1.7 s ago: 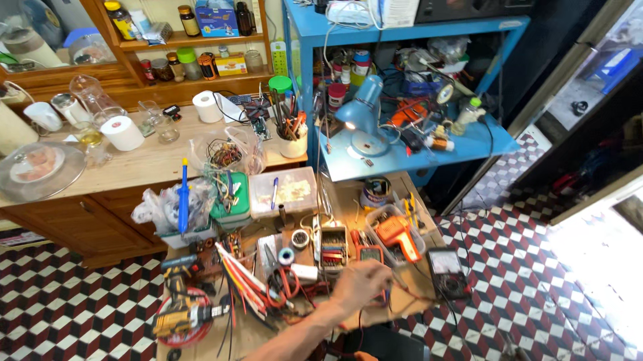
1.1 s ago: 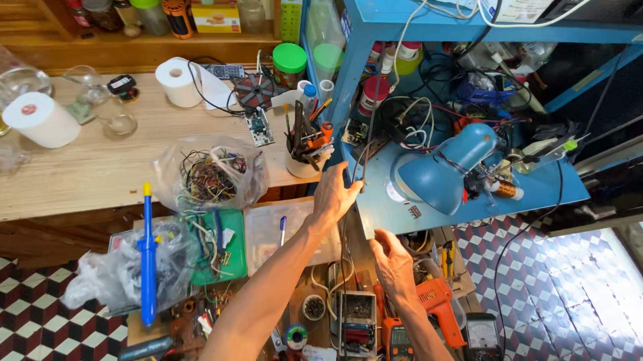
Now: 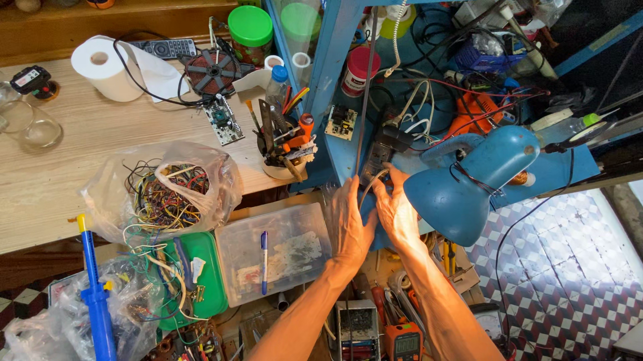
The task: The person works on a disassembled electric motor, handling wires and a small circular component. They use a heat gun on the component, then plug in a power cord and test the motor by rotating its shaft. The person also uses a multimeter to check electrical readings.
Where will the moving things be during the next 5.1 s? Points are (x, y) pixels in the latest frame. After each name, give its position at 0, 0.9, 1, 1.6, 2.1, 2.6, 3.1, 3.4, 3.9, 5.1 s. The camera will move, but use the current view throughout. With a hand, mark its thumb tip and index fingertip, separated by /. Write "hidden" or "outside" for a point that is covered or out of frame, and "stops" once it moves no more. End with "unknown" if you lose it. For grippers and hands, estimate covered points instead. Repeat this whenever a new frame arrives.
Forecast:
power strip: (377, 163) (370, 192) (368, 192) (365, 198) (360, 201) (371, 203) hidden hidden hidden hidden
plug with beige power cord: (380, 180) (375, 225) (373, 226) (371, 228) (369, 226) (375, 229) (430, 249) (425, 249) (421, 245) (419, 243)
left hand: (374, 211)/(354, 178) (375, 232)/(358, 200) (373, 232)/(357, 199) (372, 238)/(355, 206) (370, 238)/(352, 206) (373, 239)/(357, 208) (372, 222)/(371, 213) (353, 216)/(356, 214) (359, 225)/(364, 212) (362, 227)/(363, 215)
right hand: (378, 181)/(386, 171) (381, 220)/(382, 209) (381, 221)/(381, 210) (381, 220)/(381, 213) (381, 217)/(382, 211) (382, 222)/(382, 217) (381, 220)/(395, 213) (375, 218)/(386, 214) (373, 218)/(383, 214) (369, 216)/(373, 215)

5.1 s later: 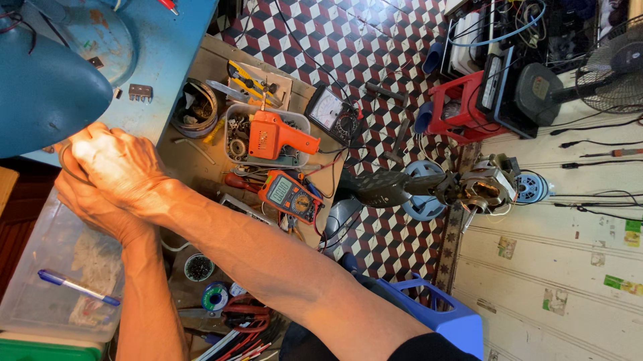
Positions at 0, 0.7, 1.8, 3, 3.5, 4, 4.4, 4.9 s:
power strip: hidden (114, 143) (514, 274) (514, 274) (514, 274) hidden hidden hidden
plug with beige power cord: (68, 158) (89, 156) hidden (179, 216) (179, 216) hidden hidden hidden
black pedestal fan with exposed motor: (407, 188) (407, 188) (383, 175) (384, 181) (373, 181) (369, 174) stops
blue plastic stool: (442, 313) (442, 313) (469, 298) (409, 282) (406, 283) (412, 285) (392, 293) (392, 293)
left hand: (108, 165)/(86, 156) (91, 161)/(77, 160) (381, 205)/(361, 190) (421, 187)/(385, 191) (413, 186)/(382, 186) (389, 213)/(356, 209) (336, 305)/(321, 299) (332, 310)/(317, 303)
right hand: (75, 157)/(85, 149) (302, 276)/(299, 258) (427, 304)/(422, 289) (422, 282)/(419, 268) (430, 277)/(427, 262) (434, 294)/(428, 279) (438, 299)/(428, 285) (414, 269)/(411, 262)

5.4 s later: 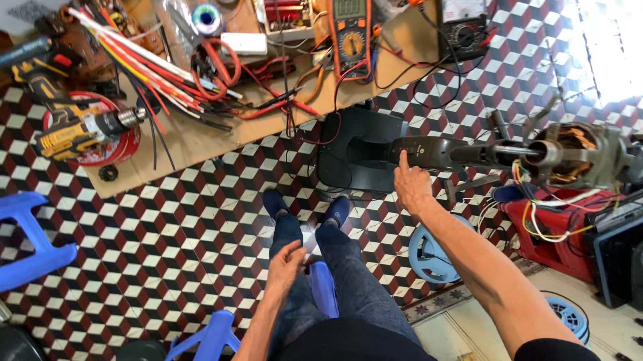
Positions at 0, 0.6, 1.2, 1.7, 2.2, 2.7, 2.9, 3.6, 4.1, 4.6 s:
left hand: (302, 250)/(300, 243) (312, 247)/(308, 240) (307, 258)/(300, 253) (291, 268)/(285, 264) (294, 267)/(288, 263) (357, 218)/(353, 207) (407, 180)/(401, 155) (411, 172)/(405, 151) (413, 179)/(407, 152) (419, 179)/(410, 151)
right hand: (402, 184)/(404, 174) (402, 181)/(402, 171) (409, 179)/(409, 165) (409, 180)/(410, 167) (409, 178)/(410, 170) (416, 177)/(424, 177) (438, 173)/(480, 161) (430, 162)/(460, 152) stops

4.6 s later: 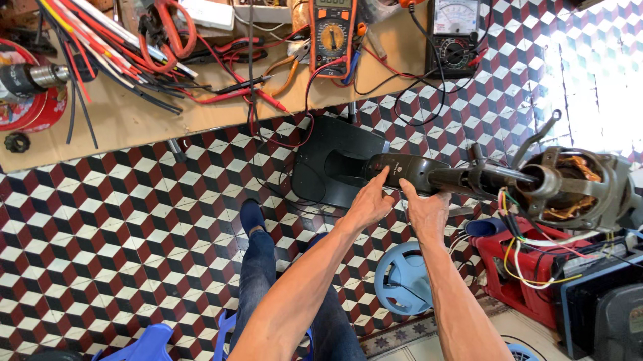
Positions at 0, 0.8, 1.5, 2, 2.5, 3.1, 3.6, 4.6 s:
black pedestal fan with exposed motor: (414, 173) (419, 168) (425, 166) (424, 168) (424, 166) (418, 170) stops

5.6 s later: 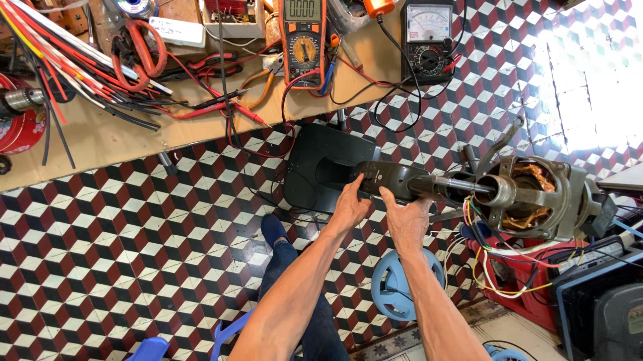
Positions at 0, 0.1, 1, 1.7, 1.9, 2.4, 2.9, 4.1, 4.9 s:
right hand: (383, 190)/(418, 182) (383, 190)/(418, 182) (384, 191)/(422, 185) (386, 188)/(424, 183) (387, 192)/(424, 184) (383, 228)/(426, 193) (392, 232)/(428, 193) stops

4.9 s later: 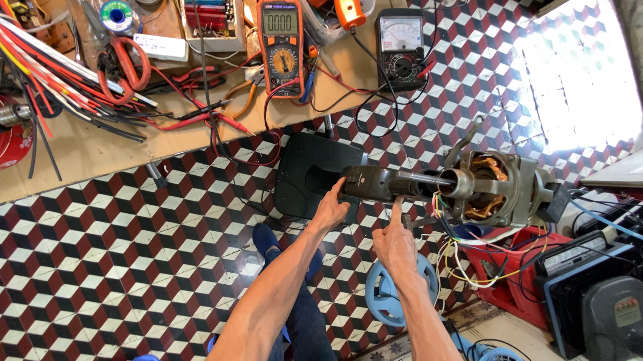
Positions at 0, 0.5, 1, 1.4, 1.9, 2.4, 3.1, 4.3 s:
left hand: (347, 206)/(342, 176) (347, 204)/(344, 174) (346, 205)/(343, 177) (348, 204)/(344, 175) (352, 205)/(345, 176) (352, 207)/(351, 178) stops

